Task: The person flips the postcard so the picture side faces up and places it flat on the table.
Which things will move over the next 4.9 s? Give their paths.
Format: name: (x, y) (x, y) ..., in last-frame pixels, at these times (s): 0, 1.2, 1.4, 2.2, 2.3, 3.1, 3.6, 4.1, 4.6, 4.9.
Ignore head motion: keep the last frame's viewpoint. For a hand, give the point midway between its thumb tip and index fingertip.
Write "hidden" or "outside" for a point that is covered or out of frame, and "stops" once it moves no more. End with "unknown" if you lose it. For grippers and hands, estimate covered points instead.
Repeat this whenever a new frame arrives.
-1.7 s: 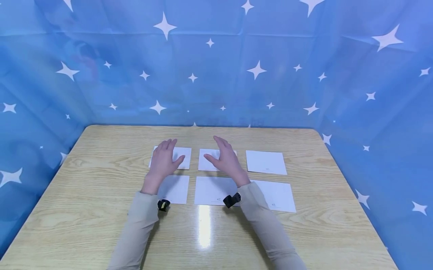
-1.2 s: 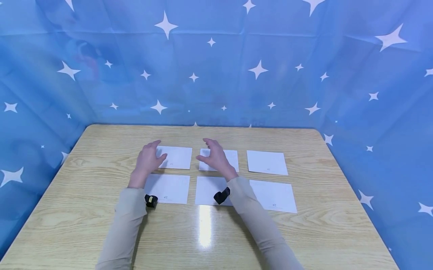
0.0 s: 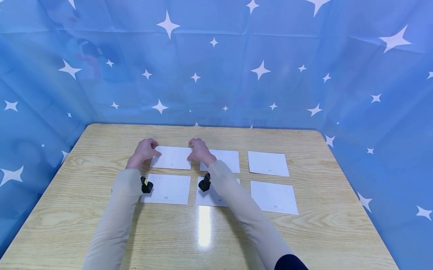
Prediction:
red postcard with large characters and white back: (172, 157) (171, 156) (172, 155) (173, 149) (173, 149) (174, 152) (175, 155) stops
right hand: (193, 151) (193, 153) (193, 151) (198, 149) (198, 149) (197, 151) (195, 156) (194, 158) stops

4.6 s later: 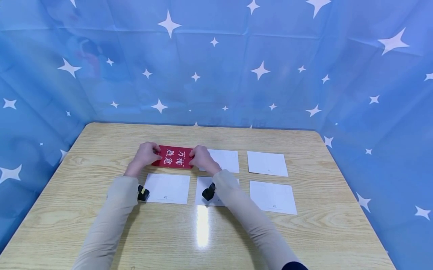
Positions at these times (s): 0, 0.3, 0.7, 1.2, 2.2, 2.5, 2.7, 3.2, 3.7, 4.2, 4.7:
left hand: (166, 153) (166, 155) (166, 155) (171, 146) (206, 148) (211, 149) stops
right hand: (193, 160) (194, 160) (194, 161) (201, 151) (228, 149) (234, 150) (236, 152) (236, 155) (237, 155) (237, 156) (242, 156)

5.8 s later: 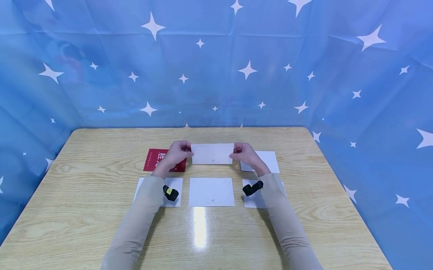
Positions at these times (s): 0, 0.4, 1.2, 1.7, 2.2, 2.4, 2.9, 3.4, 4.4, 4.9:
dark red postcard with small text and white back: (212, 154) (212, 153) (212, 156) (212, 159) (211, 160) stops
left hand: (199, 151) (199, 151) (199, 152) (199, 156) (200, 158) (200, 158) (202, 159) (202, 159) (228, 152) (244, 157)
right hand: (239, 155) (235, 153) (235, 154) (234, 158) (233, 161) (233, 161) (231, 162) (230, 162) (250, 153) (263, 154)

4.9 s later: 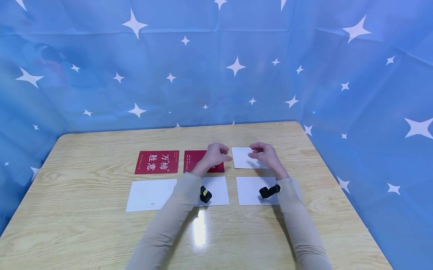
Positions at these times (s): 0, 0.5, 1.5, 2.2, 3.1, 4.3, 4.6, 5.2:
right hand: (255, 151) (264, 150) (270, 149) (275, 151) (278, 149) (281, 153) (281, 155) (276, 157)

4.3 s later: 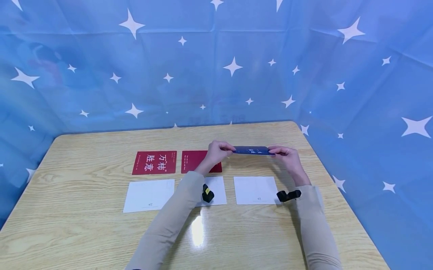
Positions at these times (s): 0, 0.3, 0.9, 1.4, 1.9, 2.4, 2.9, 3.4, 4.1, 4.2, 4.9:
blue postcard with white back: (252, 151) (252, 152) (251, 156) (251, 159) stops
left hand: (239, 151) (239, 153) (239, 154) (240, 158) (240, 158) (240, 161) (240, 161) (230, 156) (207, 155) (205, 155) (178, 163)
right hand: (278, 153) (278, 154) (273, 157) (273, 159) (272, 160) (270, 162) (270, 161) (263, 155) (238, 154) (235, 154) (206, 161)

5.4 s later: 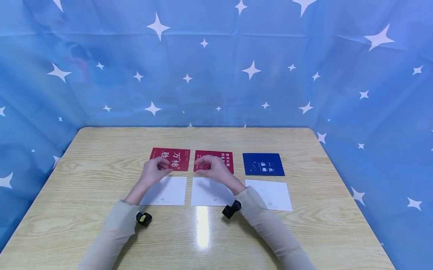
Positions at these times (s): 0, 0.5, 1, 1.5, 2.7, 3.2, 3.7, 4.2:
pale pink postcard with dark text and white back: (162, 191) (162, 191) (162, 191) (162, 190) (162, 189) (161, 183) (159, 180) (158, 180)
left hand: (174, 168) (159, 173) (151, 179) (152, 181) (150, 178) (143, 176) (140, 179) (140, 184)
right hand: (201, 168) (189, 176) (186, 180) (186, 183) (187, 183) (186, 177) (184, 179) (184, 182)

